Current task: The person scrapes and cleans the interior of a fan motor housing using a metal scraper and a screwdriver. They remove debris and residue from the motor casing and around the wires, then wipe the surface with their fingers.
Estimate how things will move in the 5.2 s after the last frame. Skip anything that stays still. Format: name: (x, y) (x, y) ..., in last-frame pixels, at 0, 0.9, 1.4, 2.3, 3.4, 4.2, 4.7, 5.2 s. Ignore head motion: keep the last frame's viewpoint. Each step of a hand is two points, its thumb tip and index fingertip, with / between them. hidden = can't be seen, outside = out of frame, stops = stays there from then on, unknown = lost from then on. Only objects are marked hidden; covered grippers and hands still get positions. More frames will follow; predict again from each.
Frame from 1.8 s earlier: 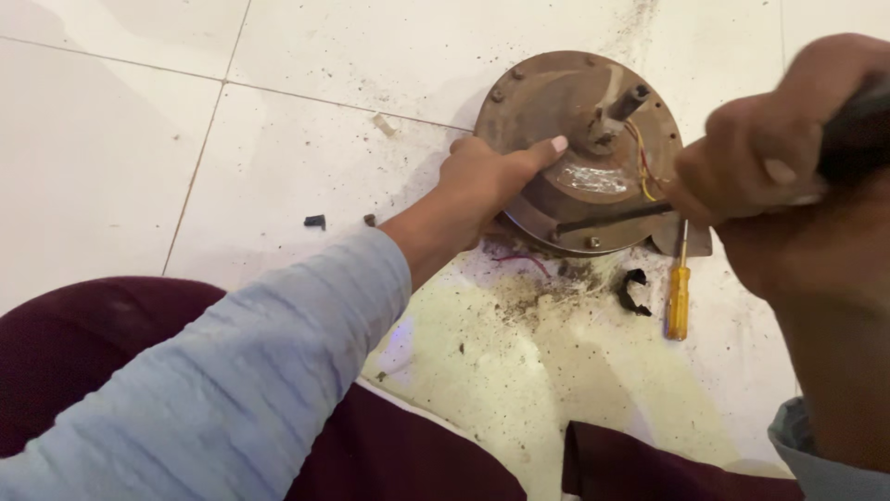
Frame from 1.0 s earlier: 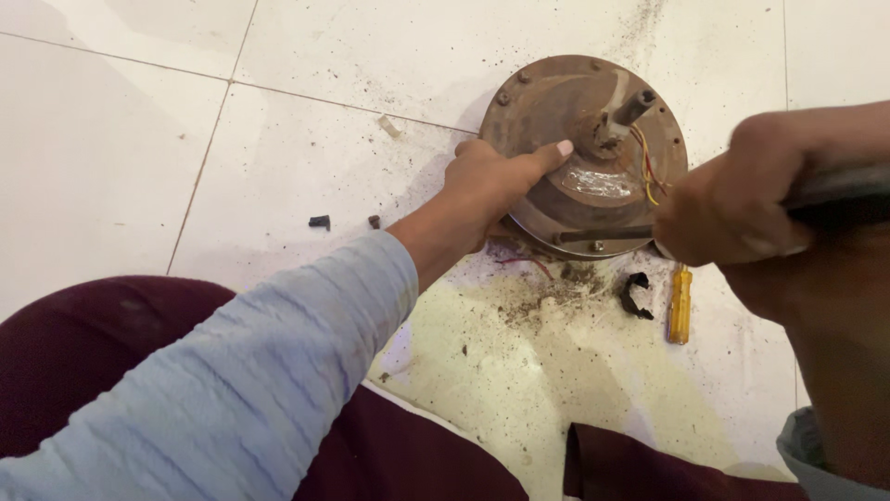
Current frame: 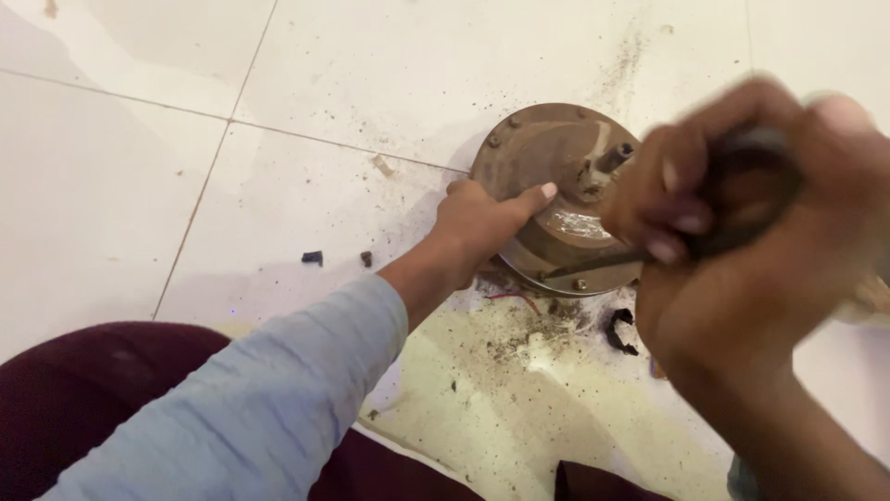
long dark loop-handled screwdriver: (647, 253) (736, 184) (877, 97) (800, 166) (755, 207) outside stops
small rusty screw: (366, 259) (366, 259) (366, 259) (366, 259) hidden (709, 37) (705, 28) (727, 18)
left hand: (541, 196)/(491, 208) (621, 137)/(544, 157) (634, 118)/(550, 143) (659, 135)/(568, 151) (452, 213)/(454, 202) (710, 15)/(693, 40) (712, 12)/(693, 52) outside/(711, 24)
right hand: (812, 174)/(696, 249) outside/(851, 141) outside/(855, 140) outside (782, 113)/(814, 99) (713, 54)/(715, 29) (722, 37)/(700, 29) (787, 14)/outside

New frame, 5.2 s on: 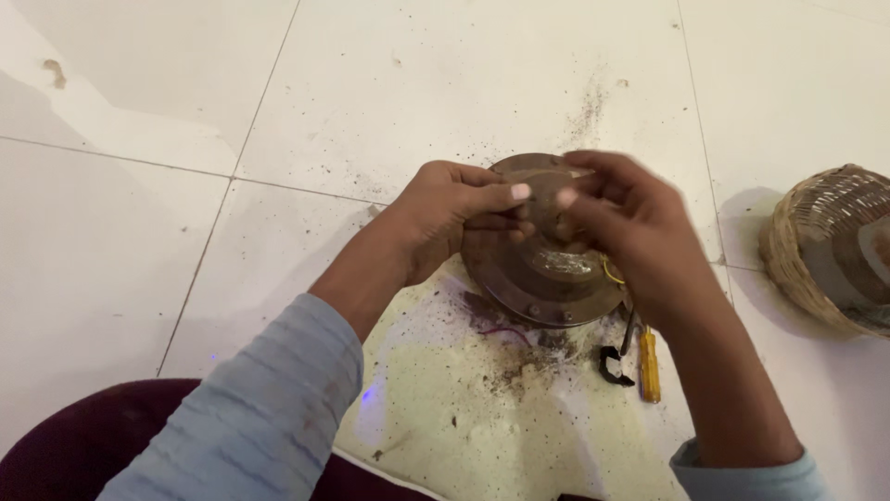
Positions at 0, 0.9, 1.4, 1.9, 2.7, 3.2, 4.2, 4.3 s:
small rusty screw: (530, 199) (556, 198) (560, 192) (575, 185) (684, 184) (722, 143) (762, 107) (769, 104)
left hand: (524, 190)/(526, 196) (546, 189)/(544, 188) (546, 189)/(552, 180) (558, 176)/(560, 176) (670, 168)/(639, 152) (719, 83)/(694, 77) (778, 22)/(745, 12) (790, 7)/outside
right hand: (565, 202)/(562, 175) (564, 204)/(565, 191) (653, 135)/(621, 184) (587, 165)/(572, 192) (701, 169)/(688, 170) (730, 146)/(725, 141) (775, 120)/(762, 103) (779, 115)/(768, 98)

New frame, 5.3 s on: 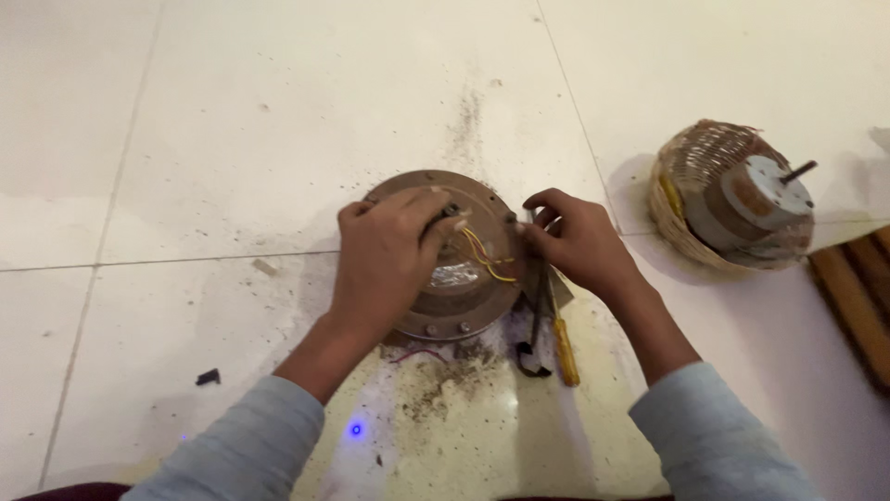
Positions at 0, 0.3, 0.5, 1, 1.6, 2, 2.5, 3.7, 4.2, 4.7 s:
small rusty screw: (510, 218) (514, 214) (510, 209) (508, 206) (510, 209) (507, 210) (510, 202) (515, 188) (524, 185) (525, 175)
left hand: (461, 218)/(450, 200) (462, 212)/(452, 196) (459, 211)/(452, 196) (460, 209)/(451, 196) (463, 211)/(452, 192) (464, 219)/(454, 198) (466, 210)/(458, 190) (478, 194)/(472, 179) (483, 189)/(478, 171) (489, 176)/(479, 162)
right hand: (518, 226)/(526, 213) (512, 217)/(531, 221) (509, 212)/(517, 198) (506, 207)/(512, 203) (509, 210)/(533, 221) (511, 211)/(525, 208) (511, 207)/(521, 202) (518, 194)/(534, 199) (523, 188)/(544, 197) (528, 180)/(548, 191)

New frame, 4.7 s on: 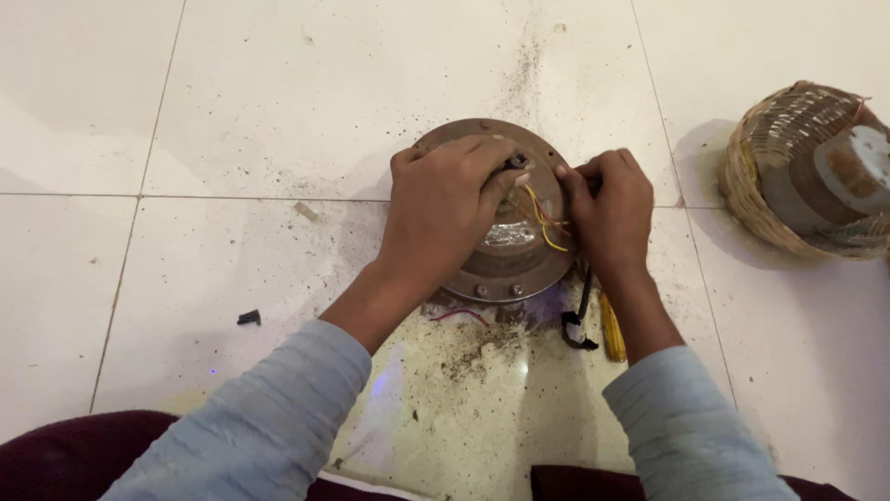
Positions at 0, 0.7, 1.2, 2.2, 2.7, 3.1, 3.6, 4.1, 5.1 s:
long dark loop-handled screwdriver: (588, 281) (588, 281) (588, 281) (588, 281) (588, 281) (588, 281) (616, 245) (779, 254) hidden
small rusty screw: (560, 168) (569, 164) (573, 172) (575, 177) (576, 179) (587, 180) stops
left hand: (523, 171)/(514, 154) (527, 169)/(521, 147) (527, 167)/(523, 147) (531, 169)/(525, 148) (530, 171)/(529, 143) (528, 184)/(527, 160) (530, 187)/(529, 154) (539, 221)/(530, 141) (539, 205)/(533, 131)
right hand: (562, 170)/(582, 182) (565, 160)/(582, 172) (574, 178)/(579, 170) (575, 174)/(590, 190) (573, 177)/(589, 184) (639, 206)/(631, 221) (613, 192)/(643, 180) outside/(867, 163) (809, 98)/(696, 223)

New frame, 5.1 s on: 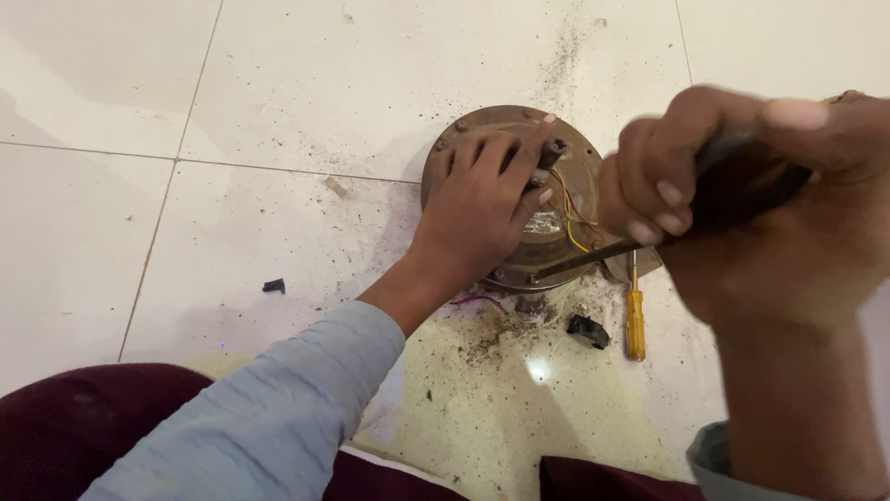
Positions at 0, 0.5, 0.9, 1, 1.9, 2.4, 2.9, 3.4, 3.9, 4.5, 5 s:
long dark loop-handled screwdriver: (642, 241) (653, 214) (659, 229) (658, 213) hidden (500, 198) (544, 165) (545, 206) (588, 225) (596, 241) (608, 250)
left hand: (548, 194)/(548, 119) (552, 197)/(470, 122) (551, 199)/(473, 128) (552, 199)/(472, 129) (551, 200)/(463, 136) stops
right hand: (819, 90)/(699, 215) (805, 60)/(728, 197) (667, 171)/(679, 254) (697, 154)/(695, 245) (780, 62)/(655, 160) (705, 183)/(636, 216) (775, 153)/(733, 182) (728, 164)/(685, 209) (795, 107)/(739, 175) (754, 174)/(756, 221) (713, 190)/(740, 233)

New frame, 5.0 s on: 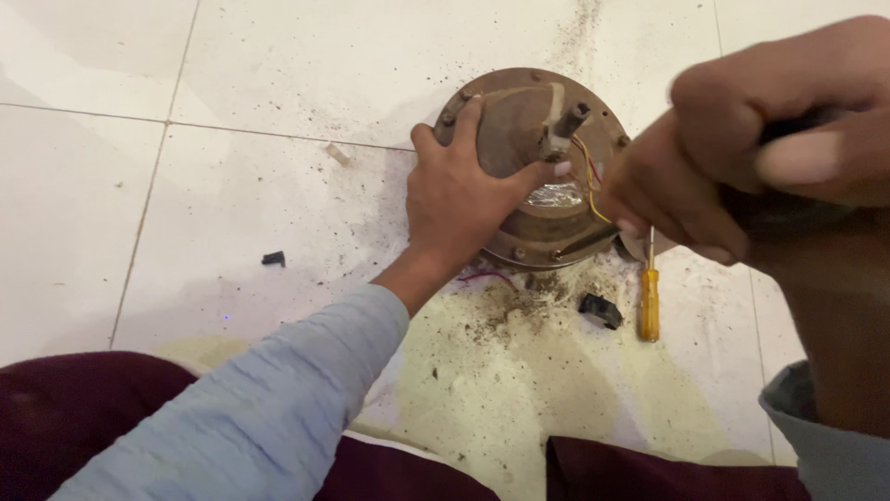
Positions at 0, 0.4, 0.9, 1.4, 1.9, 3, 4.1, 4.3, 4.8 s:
long dark loop-handled screwdriver: (633, 223) (728, 174) (651, 191) (713, 193) (696, 237) (647, 182) (600, 173) (637, 196) (623, 232)
left hand: (564, 177)/(472, 101) (564, 178)/(473, 105) (563, 176)/(472, 105) (563, 178)/(475, 99) (561, 177)/(470, 105) (558, 179)/(469, 103) (553, 182)/(465, 104) (549, 182)/(465, 105) (548, 189)/(462, 112)
right hand: (767, 152)/(784, 206) (724, 186)/(761, 219) (772, 91)/(661, 199) outside/(734, 182) outside/(766, 224) (809, 84)/(715, 149) (780, 56)/(644, 116) (738, 85)/(704, 153) (778, 107)/(586, 163)

